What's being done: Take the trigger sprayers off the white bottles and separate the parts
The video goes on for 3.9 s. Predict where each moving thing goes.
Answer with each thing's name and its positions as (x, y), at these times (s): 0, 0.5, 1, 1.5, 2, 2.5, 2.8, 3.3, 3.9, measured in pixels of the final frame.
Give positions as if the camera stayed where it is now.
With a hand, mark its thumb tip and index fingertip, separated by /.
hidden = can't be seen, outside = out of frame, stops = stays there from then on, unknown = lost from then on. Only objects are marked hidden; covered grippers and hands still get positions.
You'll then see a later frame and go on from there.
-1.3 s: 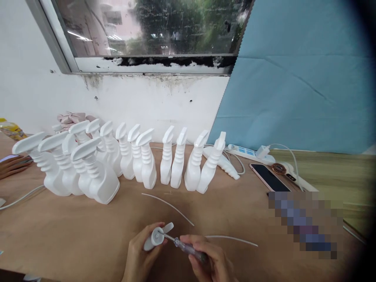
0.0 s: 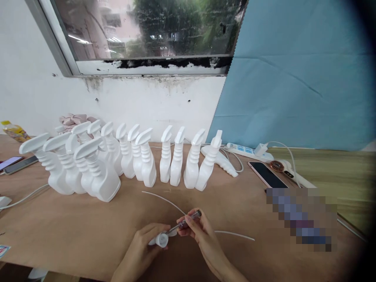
clear-handled screwdriver: (184, 222) (191, 223) (189, 230) (212, 228) (234, 208) (244, 208) (251, 212) (259, 223) (211, 226)
white trigger sprayer: (161, 239) (156, 217) (157, 212) (187, 223) (222, 216) (232, 213) (237, 216) (245, 227) (241, 231)
thin translucent dip tube: (168, 201) (168, 201) (168, 201) (168, 201) (171, 203) (187, 212) (199, 222) (182, 208) (172, 204)
thin translucent dip tube: (219, 231) (219, 231) (219, 231) (219, 231) (219, 231) (219, 231) (222, 234) (190, 210) (178, 208)
left hand: (165, 242)/(172, 230) (158, 225)/(166, 219) (160, 221)/(169, 215) (188, 227)/(184, 206) (170, 206)/(176, 200) (187, 210)/(187, 213) (212, 234)/(207, 224) (184, 208)/(188, 210) (168, 254)/(176, 240)
right hand: (189, 214)/(190, 216) (193, 220)/(193, 221) (190, 231)/(186, 228) (207, 228)/(202, 224) (223, 207)/(219, 204) (236, 205)/(233, 202) (243, 208)/(242, 210) (250, 219)/(250, 218) (217, 236)/(209, 221)

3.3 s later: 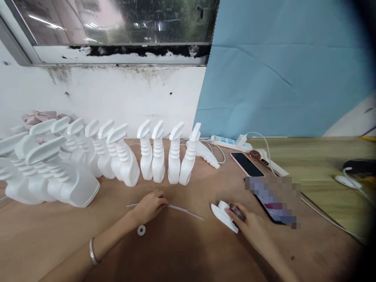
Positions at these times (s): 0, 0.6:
clear-handled screwdriver: (236, 211) (191, 219)
thin translucent dip tube: (163, 204) (153, 202)
thin translucent dip tube: (170, 206) (158, 205)
left hand: (165, 204)/(170, 206) (147, 254)/(156, 238)
right hand: (228, 207)/(228, 207) (197, 229)/(189, 214)

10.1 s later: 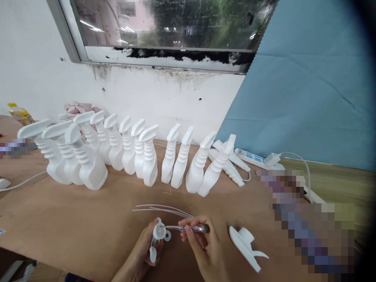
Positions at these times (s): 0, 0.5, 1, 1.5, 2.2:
clear-handled screwdriver: (189, 228) (188, 264) (189, 230) (194, 229) (191, 235)
white trigger sprayer: (157, 237) (156, 237) (157, 239) (157, 243) (152, 219)
left hand: (160, 216)/(161, 240) (161, 216)/(157, 241) (164, 218)/(164, 238) (167, 224)/(165, 241) (156, 218)/(152, 213)
right hand: (190, 226)/(191, 227) (181, 261)/(178, 262) (191, 228)/(195, 230) (195, 226)/(198, 228) (190, 236)/(192, 235)

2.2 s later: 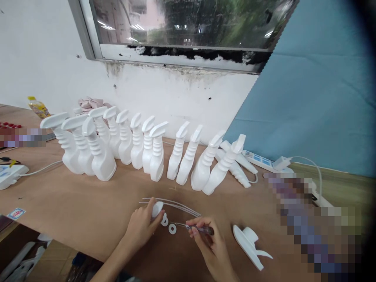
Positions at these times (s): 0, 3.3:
white trigger sprayer: (89, 125) (241, 219)
white plastic bottle: (103, 161) (180, 226)
left hand: (161, 210)/(158, 206) (125, 230)/(142, 208)

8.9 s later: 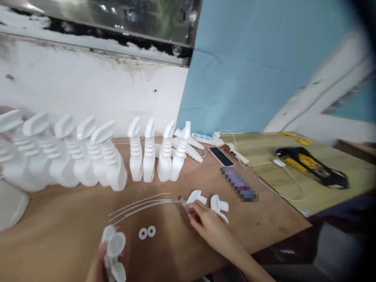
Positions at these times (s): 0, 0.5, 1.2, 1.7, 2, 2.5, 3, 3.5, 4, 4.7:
clear-handled screwdriver: (186, 207) (169, 230) (165, 243) (165, 232) (159, 227) (161, 227) (170, 226) (176, 223) (177, 238) (179, 235)
white trigger sprayer: hidden (131, 247) (129, 247) (130, 260) (125, 255) (123, 247) (127, 240) (131, 233) (133, 237) (133, 236)
right hand: (194, 213)/(188, 212) (164, 236)/(167, 228) (156, 241)/(163, 251) (156, 238)/(165, 241) (151, 232)/(163, 227) (154, 233)/(162, 234) (163, 231)/(170, 232) (168, 224)/(175, 226) (169, 241)/(174, 248) (170, 238)/(174, 245)

